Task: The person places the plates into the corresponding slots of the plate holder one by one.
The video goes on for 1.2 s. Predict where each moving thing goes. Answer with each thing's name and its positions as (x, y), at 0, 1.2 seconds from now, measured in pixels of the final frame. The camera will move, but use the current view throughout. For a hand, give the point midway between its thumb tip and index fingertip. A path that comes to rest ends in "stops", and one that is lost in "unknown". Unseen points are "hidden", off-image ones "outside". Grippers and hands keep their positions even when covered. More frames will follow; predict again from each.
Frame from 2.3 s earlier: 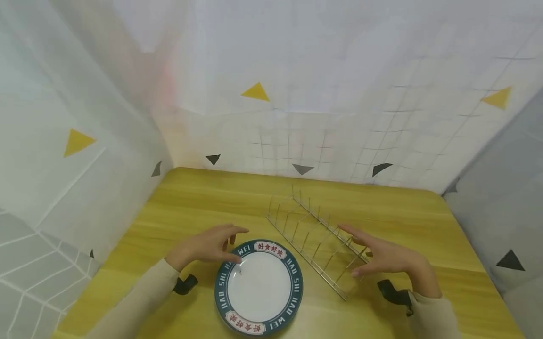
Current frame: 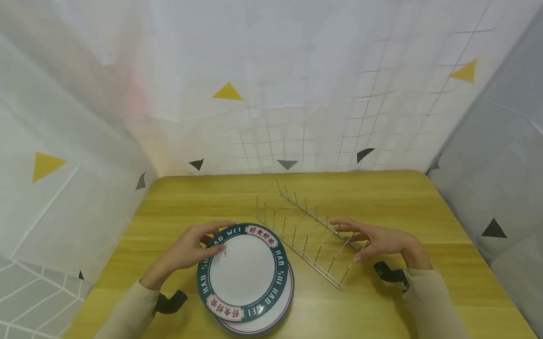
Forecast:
teal-rimmed plate with HAO SHI HAO WEI lettering: (243, 272) (253, 163)
left hand: (236, 237) (239, 147)

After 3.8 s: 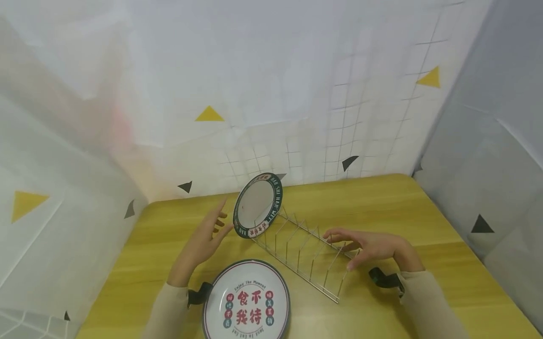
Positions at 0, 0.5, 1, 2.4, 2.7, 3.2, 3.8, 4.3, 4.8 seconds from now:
white plate with large red Chinese characters: (247, 307) (247, 307) (247, 307) (245, 272) (244, 262) (241, 244) (235, 233) (223, 191) (252, 180)
left hand: (236, 214) (234, 247) (233, 273) (231, 242) (230, 235) (219, 225) (208, 222) (198, 186) (240, 164)

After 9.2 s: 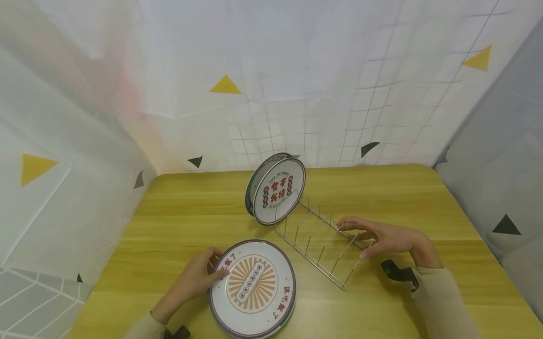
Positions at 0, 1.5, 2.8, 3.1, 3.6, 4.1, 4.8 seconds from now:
white plate with orange sunburst: (252, 286) (241, 249) (300, 182) (305, 189) (296, 185) (294, 196) (292, 201)
left hand: (232, 265) (224, 226) (292, 168) (296, 171) (291, 171) (286, 183) (281, 193)

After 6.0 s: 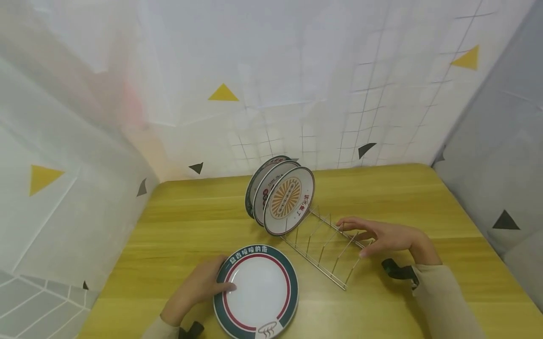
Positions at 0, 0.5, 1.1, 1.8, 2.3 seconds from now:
teal-rimmed plate with red ring: (255, 291) (255, 291) (256, 291) (249, 278) (240, 242)
left hand: (240, 273) (238, 270) (239, 266) (234, 247) (218, 225)

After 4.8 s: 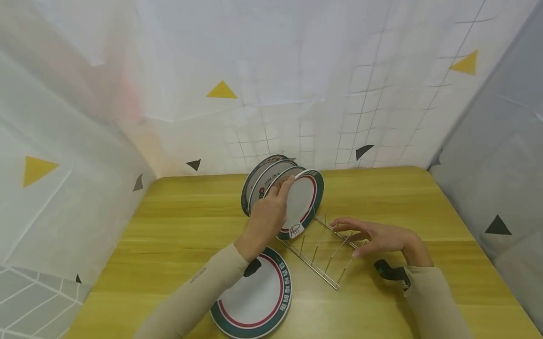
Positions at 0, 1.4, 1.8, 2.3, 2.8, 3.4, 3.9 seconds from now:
teal-rimmed plate with red ring: (250, 292) (250, 292) (248, 288) (248, 288) (245, 285) (238, 281) (223, 251)
left hand: (294, 188) (227, 265) (231, 272) (232, 272) (225, 267) (220, 259) (199, 232)

